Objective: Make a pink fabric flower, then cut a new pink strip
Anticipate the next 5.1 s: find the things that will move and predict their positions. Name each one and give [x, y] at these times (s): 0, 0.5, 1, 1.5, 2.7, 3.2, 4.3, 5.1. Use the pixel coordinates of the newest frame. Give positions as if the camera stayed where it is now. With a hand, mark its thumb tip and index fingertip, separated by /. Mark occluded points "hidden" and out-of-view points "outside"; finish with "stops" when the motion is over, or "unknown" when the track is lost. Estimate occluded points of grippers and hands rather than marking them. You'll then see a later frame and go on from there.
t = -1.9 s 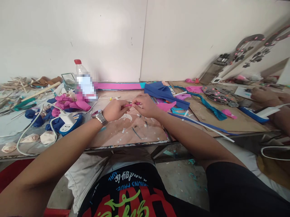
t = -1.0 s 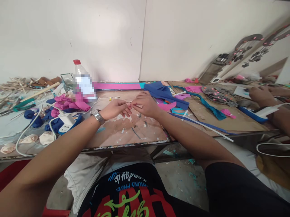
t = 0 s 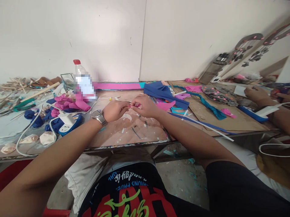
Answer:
small pink fabric strip: [135, 105] [135, 104] [136, 104] [135, 103] [136, 103] [136, 103] [131, 99] [132, 100]
left hand: [129, 107]/[129, 109] [132, 102]/[130, 110] [133, 105]/[130, 110] [132, 105]/[130, 107] [130, 105]/[129, 108] [130, 104]/[131, 104] [126, 97]/[125, 98] [128, 99]/[128, 100]
right hand: [131, 107]/[132, 108] [131, 106]/[133, 107] [131, 105]/[133, 106] [131, 105]/[133, 107] [131, 105]/[132, 107] [132, 104]/[134, 105] [125, 99]/[126, 102] [126, 100]/[128, 102]

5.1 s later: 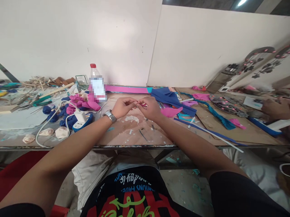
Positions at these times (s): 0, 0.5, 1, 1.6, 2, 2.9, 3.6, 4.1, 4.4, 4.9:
left hand: [139, 103]/[138, 104] [138, 102]/[137, 103] [139, 103]/[139, 103] [139, 104]/[139, 105] [139, 103]/[139, 105] [140, 104]/[142, 104] [140, 106]/[144, 97] [140, 102]/[139, 101] [140, 102]/[139, 103] [139, 101]/[137, 101]
right hand: [137, 104]/[138, 106] [137, 104]/[137, 105] [138, 103]/[139, 105] [137, 104]/[138, 102] [136, 103]/[138, 103] [137, 103]/[141, 104] [141, 100]/[143, 100] [138, 102]/[140, 102] [137, 103]/[140, 103] [140, 102]/[140, 102]

